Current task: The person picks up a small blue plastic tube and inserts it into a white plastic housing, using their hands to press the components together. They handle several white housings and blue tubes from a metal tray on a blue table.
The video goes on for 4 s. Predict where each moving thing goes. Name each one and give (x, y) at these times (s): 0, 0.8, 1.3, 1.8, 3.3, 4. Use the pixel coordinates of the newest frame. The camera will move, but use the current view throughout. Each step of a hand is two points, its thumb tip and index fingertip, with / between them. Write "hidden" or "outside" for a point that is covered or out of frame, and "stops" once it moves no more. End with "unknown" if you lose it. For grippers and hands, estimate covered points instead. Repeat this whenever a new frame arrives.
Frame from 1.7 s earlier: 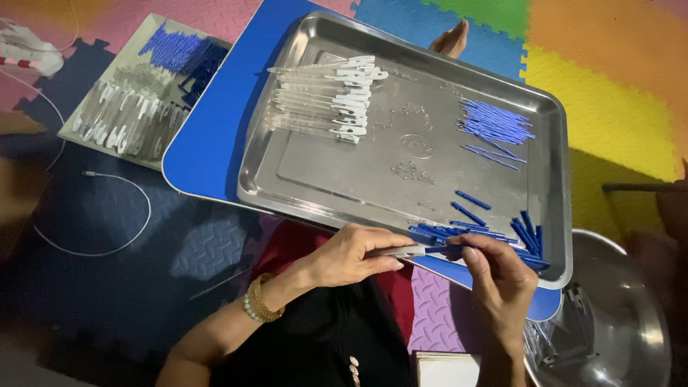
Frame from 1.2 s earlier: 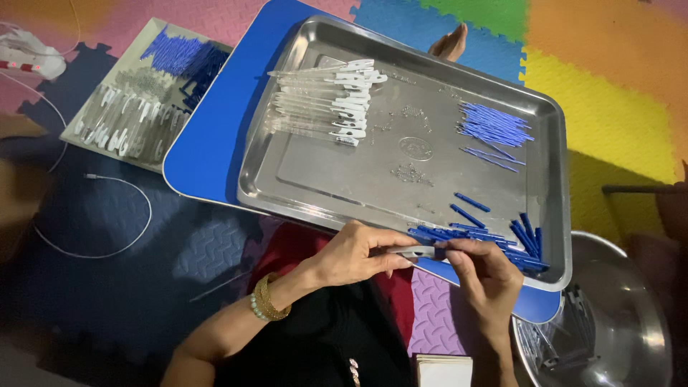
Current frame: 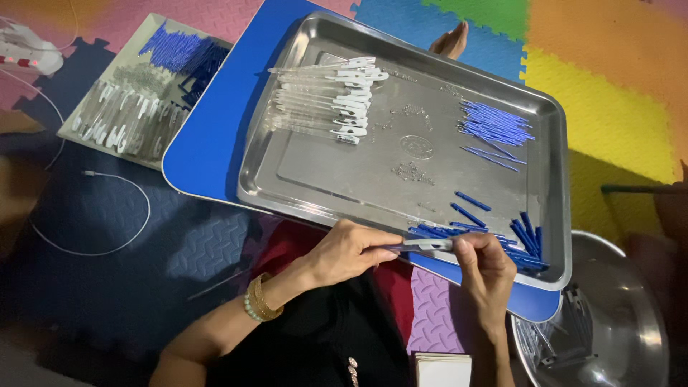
small blue plastic tube: (455, 245) (459, 247) (459, 250) (455, 255) (454, 259) (450, 254)
left hand: (394, 254)/(406, 240) (404, 260)/(415, 241) (400, 262)/(416, 238) (414, 267)/(430, 249) stops
right hand: (458, 243)/(454, 250) (466, 247)/(461, 245) (485, 247)/(481, 243) (468, 258)/(462, 252) (460, 257)/(455, 254) (460, 259)/(455, 247)

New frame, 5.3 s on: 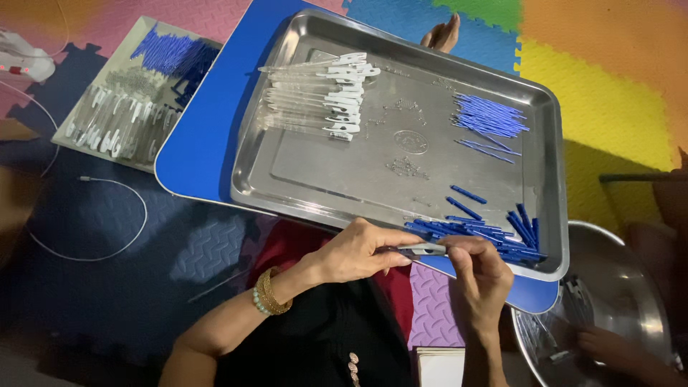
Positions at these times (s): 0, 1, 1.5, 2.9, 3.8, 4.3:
clear pen housing with white clip: (413, 249) (418, 239) (420, 249) (448, 268) hidden hidden
thin blue ink refill: (485, 152) (485, 152) (485, 152) (485, 152) (485, 152) (480, 169)
left hand: (406, 263)/(426, 242) (408, 253)/(427, 235) (414, 261)/(433, 245) (426, 265)/(438, 267) (374, 176)/(379, 168) (396, 180)/(399, 175)
right hand: (453, 248)/(450, 251) (449, 250)/(448, 237) (452, 250)/(451, 249) (466, 268)/(447, 260) (516, 181)/(522, 170) (484, 177)/(492, 173)

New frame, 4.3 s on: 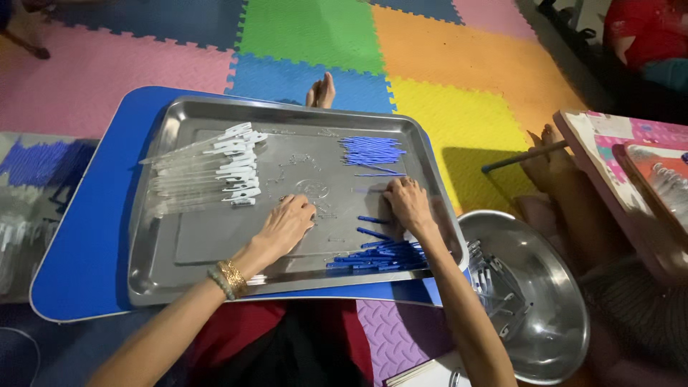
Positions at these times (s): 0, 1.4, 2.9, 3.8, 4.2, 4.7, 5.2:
thin blue ink refill: (374, 190) (321, 206) (313, 227) (312, 226) (318, 232) (297, 249) (294, 257)
clear pen housing with white clip: hidden hidden (194, 208) (194, 208) (199, 213) (230, 243) (240, 253)
left hand: (308, 223)/(310, 218) (324, 229)/(322, 218) (303, 201)/(310, 188) (305, 224)/(308, 199) (221, 219)/(222, 216) (251, 244)/(255, 236) (262, 254)/(267, 248)
right hand: (383, 194)/(388, 189) (339, 225)/(334, 216) (344, 244)/(343, 237) (337, 241)/(332, 239) (346, 250)/(341, 245) (336, 255)/(329, 252) (349, 251)/(336, 250)

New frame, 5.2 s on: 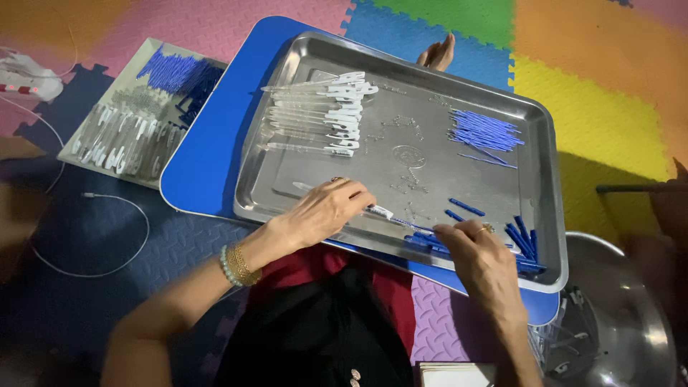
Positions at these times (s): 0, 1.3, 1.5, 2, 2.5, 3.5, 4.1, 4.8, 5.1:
thin blue ink refill: (413, 225) (435, 226) hidden hidden hidden hidden hidden hidden hidden
clear pen housing with white clip: (349, 202) (394, 221) (401, 228) (397, 221) (402, 238) (411, 251) (418, 245) (427, 238) (430, 241)
left hand: (361, 210)/(367, 206) (407, 237)/(412, 209) (413, 241)/(414, 221) (404, 233)/(413, 210) (405, 247)/(428, 226) (411, 258)/(438, 235) (415, 260)/(431, 238) (423, 251)/(438, 231) (428, 255)/(441, 237)
right hand: (450, 238)/(435, 233) (463, 243)/(460, 233) (449, 252)/(445, 241) (477, 244)/(477, 235) (468, 246)/(468, 239) (469, 242)/(465, 235) (469, 243)/(487, 240) (470, 250)/(466, 237) (468, 244)/(467, 238)

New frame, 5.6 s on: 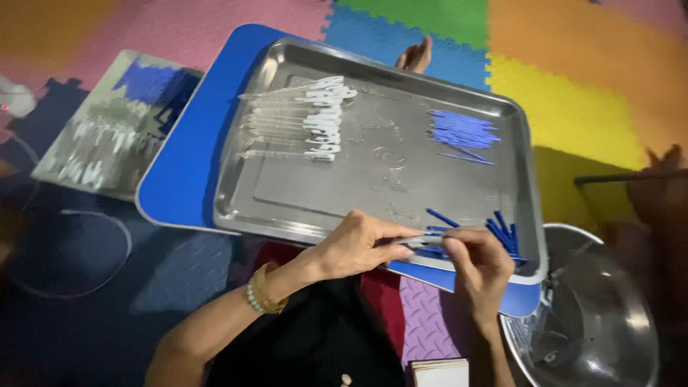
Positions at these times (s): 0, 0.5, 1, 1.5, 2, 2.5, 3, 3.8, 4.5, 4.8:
small blue plastic tube: hidden hidden hidden hidden hidden hidden (441, 232) (443, 243) (447, 247) (449, 248)
left hand: (411, 256)/(424, 234) (410, 257)/(424, 239) (406, 255)/(423, 234) (410, 241)/(423, 222) (409, 252)/(422, 232) (409, 255)/(421, 239) (404, 247)/(418, 229) (404, 257)/(415, 236) stops
right hand: (447, 241)/(449, 238) (445, 249)/(444, 245) (445, 250)/(444, 246) (445, 245)/(444, 223) (452, 236)/(447, 236) (452, 233)/(446, 240) (457, 239)/(451, 227) (462, 244)/(460, 237) (450, 246)/(450, 246) (473, 241)/(467, 250)

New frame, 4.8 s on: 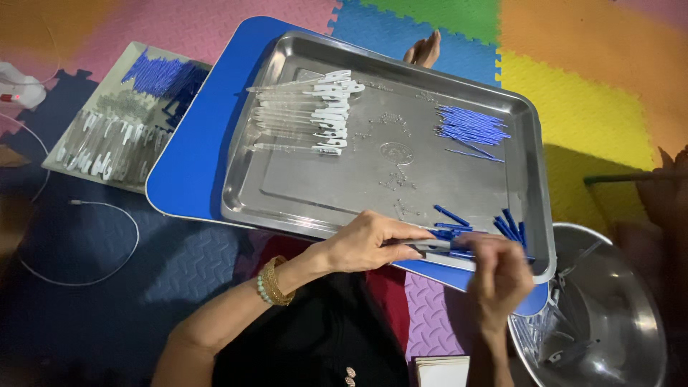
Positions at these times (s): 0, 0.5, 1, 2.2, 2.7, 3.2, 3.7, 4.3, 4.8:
clear pen housing with white clip: (419, 244) (409, 244) (408, 246) (405, 245) (403, 244) (405, 248) (408, 244) (423, 238) (475, 262)
small blue plastic tube: (459, 246) (462, 246) (467, 247) (461, 245) (450, 245) (444, 249) (444, 246) hidden hidden
left hand: (417, 257)/(433, 236) (410, 258)/(434, 237) (410, 260)/(437, 240) (412, 259)/(437, 237) (409, 257)/(433, 238) (410, 260)/(437, 242) (414, 257)/(428, 240) (423, 245)/(434, 233) (434, 266)/(448, 246)
right hand: (485, 240)/(477, 248) (512, 234)/(495, 251) (494, 246)/(486, 244) (478, 238)/(480, 245) (472, 244)/(467, 242) (461, 248)/(457, 244) (460, 243)/(468, 246) (458, 252)/(459, 231) (515, 258)/(505, 254)

